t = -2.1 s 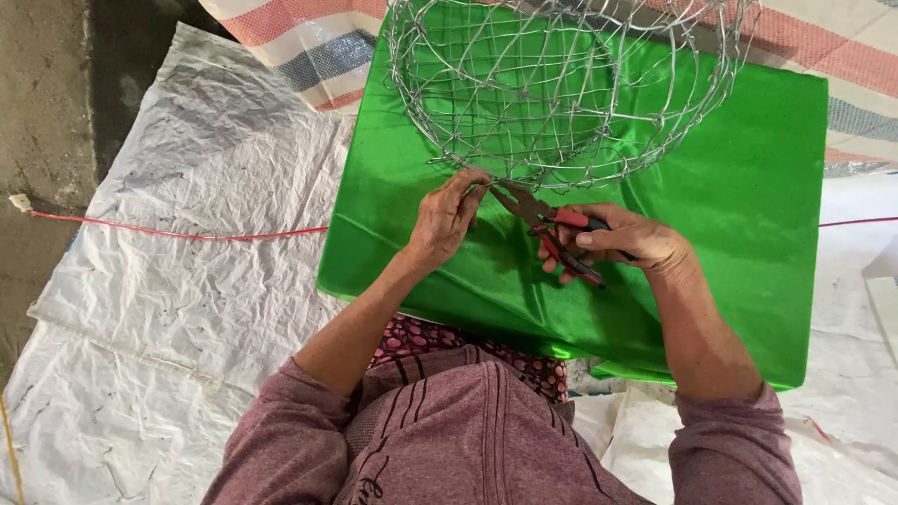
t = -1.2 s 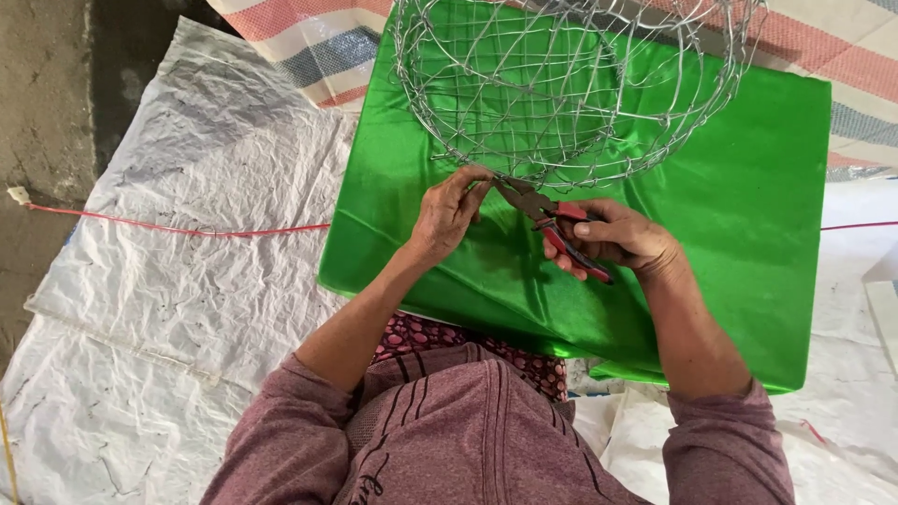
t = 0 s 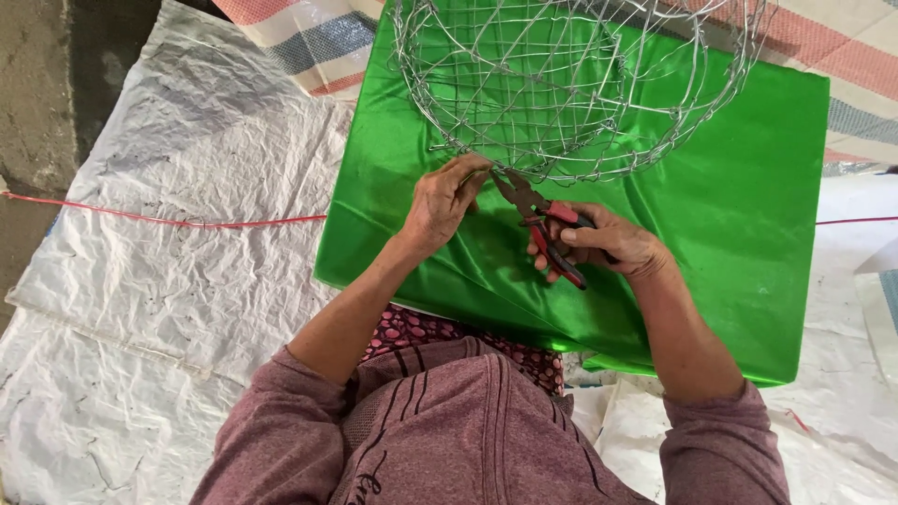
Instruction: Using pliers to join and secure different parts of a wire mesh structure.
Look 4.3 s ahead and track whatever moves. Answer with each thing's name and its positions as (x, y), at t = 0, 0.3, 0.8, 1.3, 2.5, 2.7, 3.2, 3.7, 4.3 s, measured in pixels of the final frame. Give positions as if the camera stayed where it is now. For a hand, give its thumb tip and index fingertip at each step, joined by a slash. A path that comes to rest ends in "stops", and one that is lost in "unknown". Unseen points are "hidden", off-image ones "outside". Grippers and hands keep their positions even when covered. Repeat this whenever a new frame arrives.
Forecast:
red and black pliers: (540, 219) (544, 217) (544, 215) (541, 217) (537, 260) (533, 241) (523, 222) stops
left hand: (484, 173)/(493, 167) (482, 172)/(494, 166) (482, 174)/(494, 169) (482, 175)/(493, 173) (438, 173)/(448, 161) (455, 167)/(465, 152) (468, 172)/(482, 157) (483, 175)/(491, 160) (476, 174)/(482, 162)
right hand: (564, 232)/(552, 229) (570, 230)/(559, 229) (572, 226)/(560, 230) (566, 231)/(549, 226) (559, 276)/(548, 278) (551, 260)/(540, 265) (541, 242)/(531, 247) stops

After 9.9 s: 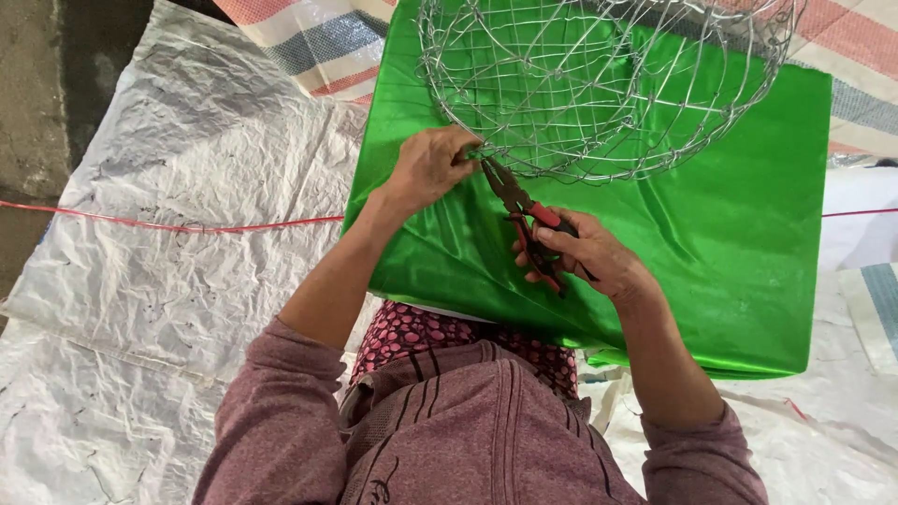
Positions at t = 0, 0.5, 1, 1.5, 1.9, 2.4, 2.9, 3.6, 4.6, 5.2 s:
red and black pliers: (526, 216) (526, 218) (522, 221) (519, 217) (524, 218) (523, 217) (521, 217) (511, 226) (504, 216) (503, 215)
right hand: (539, 229)/(533, 235) (539, 230)/(534, 235) (532, 236)/(523, 237) (535, 231)/(524, 236) (538, 234)/(531, 239) (532, 231)/(528, 234) (528, 233)/(529, 236) (519, 242)/(513, 249) (517, 239)/(512, 239) (507, 235)/(507, 240)

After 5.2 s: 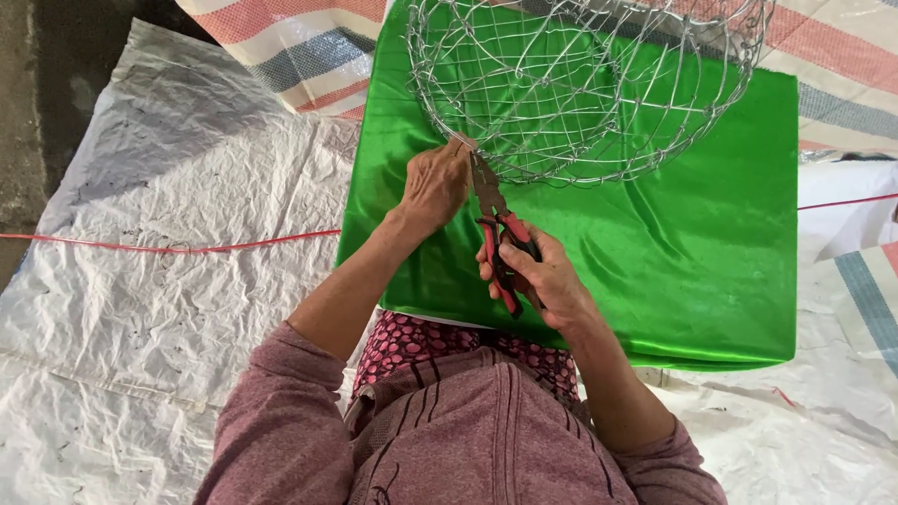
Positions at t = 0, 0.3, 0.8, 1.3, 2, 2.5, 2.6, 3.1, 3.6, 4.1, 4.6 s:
red and black pliers: (497, 222) (499, 228) (592, 246) (653, 225) (784, 59) (714, 14) (713, 13) (762, 1) (796, 80) (692, 220) (666, 251)
wire mesh basket: (584, 65) (584, 65) (584, 65) (584, 65) (584, 65) (565, 56) (564, 59) (595, 22) (600, 18) (601, 52) (584, 80)
left hand: (463, 162)/(470, 146) (468, 162)/(471, 153) (443, 160)/(454, 146) (429, 180)/(437, 170) (432, 105)/(403, 74) (430, 85)/(438, 89) (425, 81)/(438, 92) (421, 19)/(430, 14) outside outside outside
right hand: (502, 241)/(502, 245) (514, 249)/(509, 252) (608, 268)/(591, 265) (662, 243)/(644, 238) (767, 77)/(773, 71) (708, 29)/(709, 22) (707, 29)/(714, 21) (753, 19)/outside (778, 106)/(776, 91) (668, 253)/(667, 236) (643, 281)/(641, 267)

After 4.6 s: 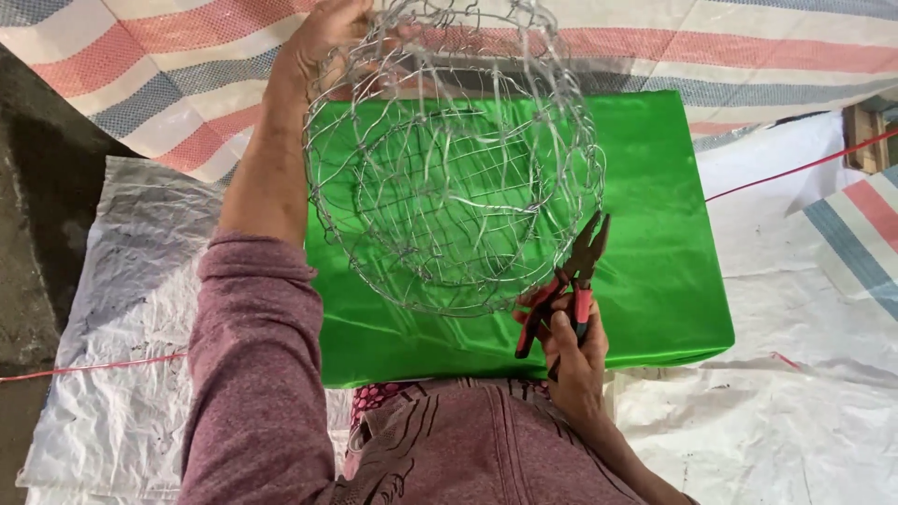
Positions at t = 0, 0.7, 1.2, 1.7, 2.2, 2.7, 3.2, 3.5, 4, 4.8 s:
red and black pliers: (571, 285) (652, 134) (605, 114) (626, 133) (618, 189) (630, 224) (540, 301) (519, 290) (508, 291) (499, 281)
wire mesh basket: (452, 157) (443, 150) (445, 149) (438, 140) (447, 156) stops
left hand: (372, 16)/(391, 8) (280, 143)/(290, 131) (287, 129)/(297, 104) (255, 49)/(291, 52) (297, 70)/(324, 69) (364, 242)/(367, 231) (413, 291)/(411, 266) (415, 289)/(426, 256) (432, 273)/(452, 248) (428, 255)/(452, 274)
right hand: (558, 317)/(553, 304) (638, 154)/(645, 140) (598, 143)/(598, 129) (610, 163)/(618, 144) (597, 214)/(607, 199) (644, 274)/(618, 243) (583, 325)/(531, 308) (566, 300)/(542, 310) (550, 304)/(505, 294) (535, 296)/(512, 293)

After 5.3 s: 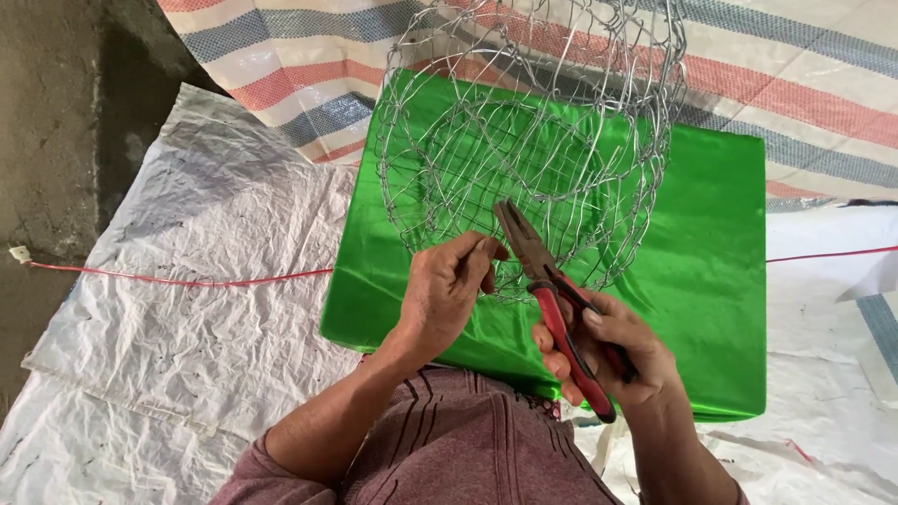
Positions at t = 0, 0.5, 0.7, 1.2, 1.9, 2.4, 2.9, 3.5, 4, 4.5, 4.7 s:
red and black pliers: (547, 288) (544, 285) (535, 286) (550, 299) (530, 296) (521, 299) (544, 299) (530, 292) (523, 299) (531, 292) (547, 297)
left hand: (488, 240)/(508, 259) (481, 239)/(504, 256) (481, 238)/(498, 257) (476, 237)/(496, 243) (465, 236)/(482, 253) (462, 240)/(477, 254) (451, 246)/(452, 234) (473, 237)/(492, 248) (471, 237)/(486, 278) (468, 243)/(489, 263) (444, 253)/(452, 246)
right hand: (587, 315)/(562, 299) (571, 308)/(546, 295) (556, 314)/(535, 295) (590, 318)/(563, 312) (563, 317)/(537, 304) (543, 329)/(525, 303) (575, 328)/(557, 310) (561, 320)/(533, 304) (542, 335)/(534, 318) (562, 316)/(547, 300) (574, 330)/(555, 303)

